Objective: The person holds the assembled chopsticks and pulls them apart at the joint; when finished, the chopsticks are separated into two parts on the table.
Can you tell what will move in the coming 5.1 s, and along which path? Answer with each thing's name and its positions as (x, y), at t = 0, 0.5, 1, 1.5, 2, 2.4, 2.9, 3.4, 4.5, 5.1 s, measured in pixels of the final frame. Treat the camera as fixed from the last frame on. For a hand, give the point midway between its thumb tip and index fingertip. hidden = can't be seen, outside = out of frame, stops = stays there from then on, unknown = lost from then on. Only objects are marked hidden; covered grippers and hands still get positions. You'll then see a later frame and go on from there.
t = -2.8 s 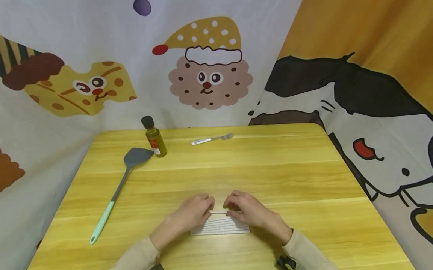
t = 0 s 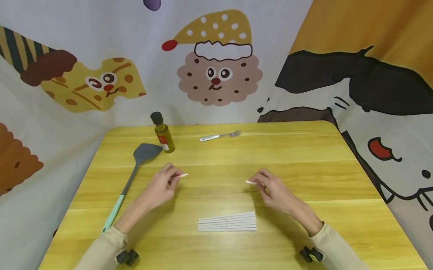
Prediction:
white chopstick half: (177, 178) (184, 164) (192, 155) (194, 151) (198, 149) stops
white chopstick half: (257, 184) (253, 164) (248, 150) (244, 145) stops
white chopstick half: (212, 218) (212, 218) (212, 218) (212, 218) (212, 218) (212, 218) (212, 218) (212, 218) (213, 216) (214, 209)
left hand: (182, 178) (189, 164) (197, 156) (199, 151) (204, 150) (205, 149) (208, 155) (217, 186) (221, 215) (221, 209)
right hand: (255, 184) (251, 164) (246, 150) (242, 144) (242, 145) (242, 146) (236, 156) (233, 188) (232, 213) (230, 209)

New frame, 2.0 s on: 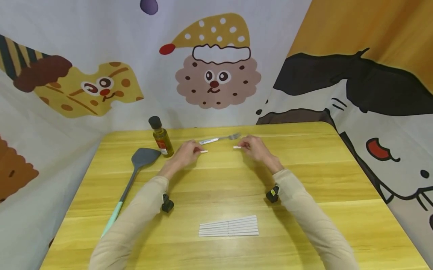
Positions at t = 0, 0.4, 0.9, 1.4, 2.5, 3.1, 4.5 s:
white chopstick half: (213, 222) (213, 222) (213, 222) (213, 222) (213, 220) (214, 213) (213, 200)
white chopstick half: (242, 218) (242, 218) (242, 218) (242, 218) (241, 217) (241, 210) (240, 200)
left hand: (203, 153) (204, 152) (207, 159) (218, 189) (222, 219) (222, 213) (225, 203)
right hand: (242, 148) (241, 149) (236, 159) (234, 191) (233, 217) (231, 213) (229, 203)

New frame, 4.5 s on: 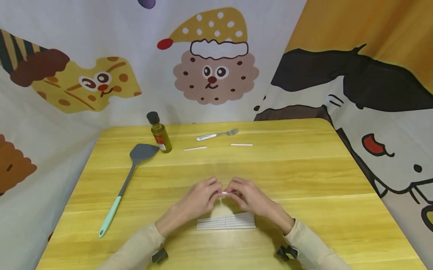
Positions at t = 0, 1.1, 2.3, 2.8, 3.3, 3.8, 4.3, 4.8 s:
white chopstick half: (211, 195) hidden (190, 151) (194, 152) stops
white chopstick half: (237, 194) hidden (250, 146) (243, 149) stops

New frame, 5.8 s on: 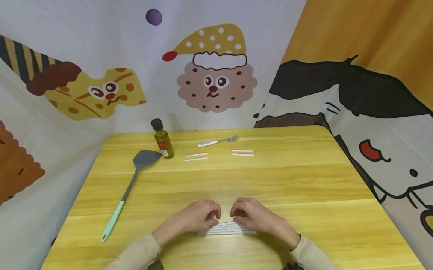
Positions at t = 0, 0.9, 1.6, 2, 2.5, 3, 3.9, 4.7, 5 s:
white chopstick half: (212, 224) (213, 214) (214, 206) (164, 179) (174, 174) (185, 164) (197, 161) stops
white chopstick half: (240, 221) (239, 209) (240, 203) (278, 187) (272, 175) (262, 161) (244, 158) stops
left hand: (218, 222) (222, 216) (223, 208) (172, 182) (179, 174) (191, 165) (203, 161) stops
right hand: (233, 219) (235, 212) (233, 207) (271, 188) (268, 175) (258, 161) (240, 158) stops

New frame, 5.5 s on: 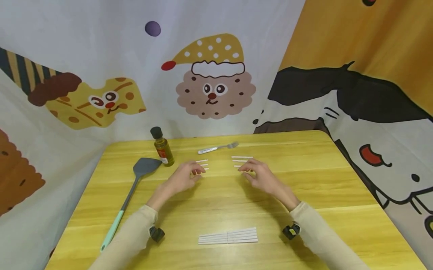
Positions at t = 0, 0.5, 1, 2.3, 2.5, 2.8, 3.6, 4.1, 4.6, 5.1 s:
white chopstick half: (213, 234) (213, 234) (213, 234) (213, 223) (213, 217) (212, 207) (182, 182) (188, 176) (194, 173) (196, 174)
white chopstick half: (242, 229) (242, 229) (242, 229) (239, 221) (239, 215) (238, 206) (271, 184) (258, 175) (249, 168) (246, 171)
left hand: (204, 175) (214, 203) (221, 226) (221, 222) (223, 219) (223, 210) (189, 182) (195, 175) (200, 173) (203, 175)
right hand: (242, 173) (240, 202) (233, 229) (231, 222) (231, 218) (230, 209) (265, 184) (254, 175) (246, 168) (241, 171)

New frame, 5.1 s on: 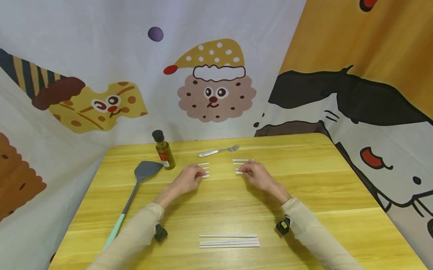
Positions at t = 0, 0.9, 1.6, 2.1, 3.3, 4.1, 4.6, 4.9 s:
white chopstick half: (214, 235) (214, 235) (214, 235) (214, 235) (214, 226) (215, 207) (217, 203) (219, 204)
white chopstick half: (243, 235) (243, 235) (243, 235) (243, 235) (240, 225) (240, 206) (242, 202) (244, 203)
left hand: (205, 178) (206, 179) (218, 196) (224, 222) (222, 227) (225, 210) stops
right hand: (242, 174) (243, 176) (243, 191) (235, 218) (232, 226) (232, 208) (236, 205) (239, 206)

